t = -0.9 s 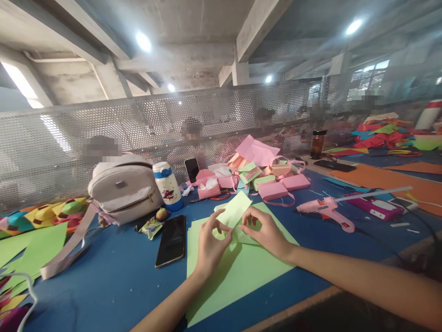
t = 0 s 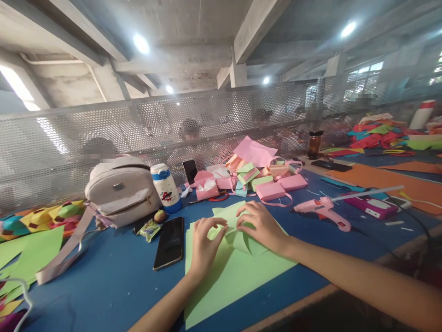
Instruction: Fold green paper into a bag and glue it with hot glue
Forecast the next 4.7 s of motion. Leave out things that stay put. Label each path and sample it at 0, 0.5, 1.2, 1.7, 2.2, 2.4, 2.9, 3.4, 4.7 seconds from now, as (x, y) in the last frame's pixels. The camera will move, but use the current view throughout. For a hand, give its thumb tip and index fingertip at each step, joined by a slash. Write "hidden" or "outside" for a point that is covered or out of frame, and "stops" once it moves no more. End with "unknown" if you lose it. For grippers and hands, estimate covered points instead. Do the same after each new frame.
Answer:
left hand: (226, 226)/(226, 224) (227, 225)/(225, 232) (225, 224)/(221, 239) unknown
right hand: (238, 227)/(239, 228) (238, 223)/(238, 226) (237, 224)/(238, 226) (241, 219)/(239, 220) (244, 217)/(247, 228) (243, 222)/(248, 230) (240, 232)/(239, 236) (240, 231)/(240, 235) (239, 233)/(237, 236)

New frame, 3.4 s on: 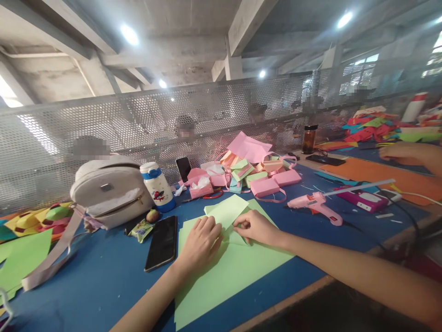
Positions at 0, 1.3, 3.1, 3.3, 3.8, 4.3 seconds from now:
folded light green paper: (227, 218) (226, 216) (216, 222) (225, 238) (227, 257) (232, 259)
left hand: (220, 233)/(219, 239) (220, 231)/(219, 239) (197, 208)/(203, 208) (203, 212)/(205, 216) (208, 216)/(209, 224) (210, 215)/(214, 223)
right hand: (233, 230)/(233, 233) (231, 232)/(229, 235) (235, 209)/(241, 215) (234, 210)/(243, 216) (231, 225)/(237, 222) (228, 235)/(231, 223)

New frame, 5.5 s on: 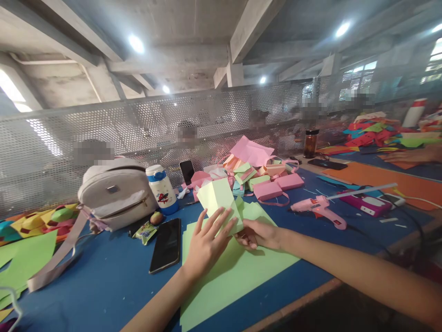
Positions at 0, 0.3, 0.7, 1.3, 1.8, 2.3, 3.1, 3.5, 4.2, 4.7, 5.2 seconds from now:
folded light green paper: (222, 207) (219, 206) (220, 206) (221, 210) (223, 214) (228, 221) (224, 216) (226, 218) (229, 220) (225, 212) (222, 210)
left hand: (227, 232)/(237, 219) (229, 231)/(236, 221) (225, 230)/(231, 229) (224, 231)/(224, 206) (222, 237)/(221, 206) (227, 238)/(221, 205) (221, 232)/(223, 217) (225, 235)/(226, 219) (227, 238)/(227, 218) (221, 231)/(221, 218) (215, 225)/(216, 213)
right hand: (232, 220)/(241, 239) (235, 223)/(237, 239) (235, 224)/(236, 239) (237, 228)/(238, 246) (241, 235)/(249, 252) (241, 237)/(248, 256) (234, 241)/(232, 246) (235, 228)/(231, 227) (238, 221)/(239, 226) (240, 220)/(243, 219) (334, 226)/(340, 229)

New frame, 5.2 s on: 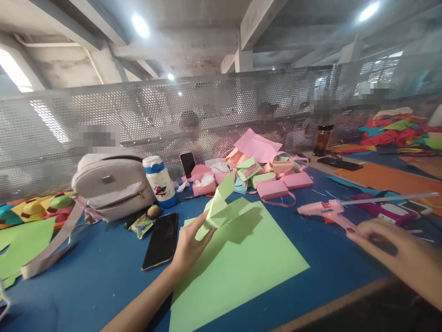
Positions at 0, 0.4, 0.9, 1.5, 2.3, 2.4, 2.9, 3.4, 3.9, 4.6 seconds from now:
pink hot glue gun: (331, 212) (323, 209) (270, 213) (261, 218) (262, 217) (263, 217) (267, 217) (271, 214) (275, 212) (264, 210)
right hand: (349, 236)/(354, 239) (321, 221)/(317, 221) (272, 227)/(273, 239) (263, 230)/(272, 244) (266, 230)/(284, 245) (266, 230)/(284, 245) (270, 229)/(289, 244) (274, 227)/(299, 247) (278, 225)/(298, 242) (265, 226)/(279, 235)

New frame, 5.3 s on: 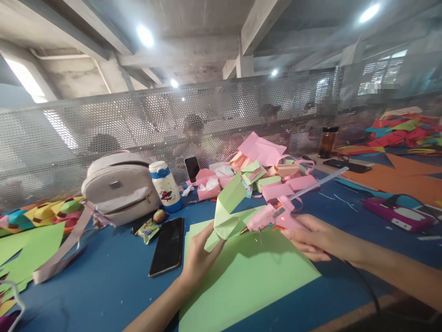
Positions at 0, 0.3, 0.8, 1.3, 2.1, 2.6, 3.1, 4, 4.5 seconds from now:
folded light green paper: (228, 215) (227, 214) (226, 213) (224, 209) (225, 209) (225, 208) (226, 208) (235, 217) (235, 220)
pink hot glue gun: (278, 216) (281, 215) (285, 216) (288, 216) (312, 194) (347, 219) (352, 220) stops
left hand: (222, 237)/(224, 223) (222, 237)/(224, 223) (222, 236)/(224, 222) (221, 233)/(222, 219) (220, 232)/(220, 218) (219, 230)/(217, 217) (220, 232)/(219, 218) (221, 239)/(223, 220) (222, 241)/(227, 233)
right hand: (281, 231)/(297, 240) (284, 229)/(302, 240) (287, 231)/(304, 242) (289, 230)/(298, 243) (312, 202)/(326, 233) (344, 222)/(355, 241) unknown

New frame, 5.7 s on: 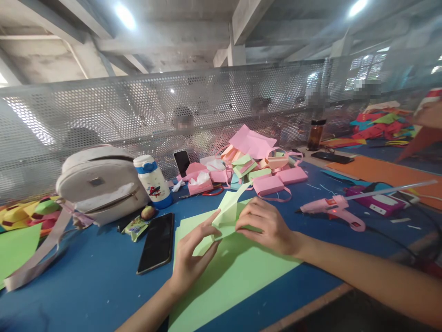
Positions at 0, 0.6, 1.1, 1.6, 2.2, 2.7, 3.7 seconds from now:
left hand: (216, 239)/(220, 238) (215, 239)/(218, 239) (214, 238)/(219, 240) (215, 238)/(217, 228) (222, 236)/(219, 220) stops

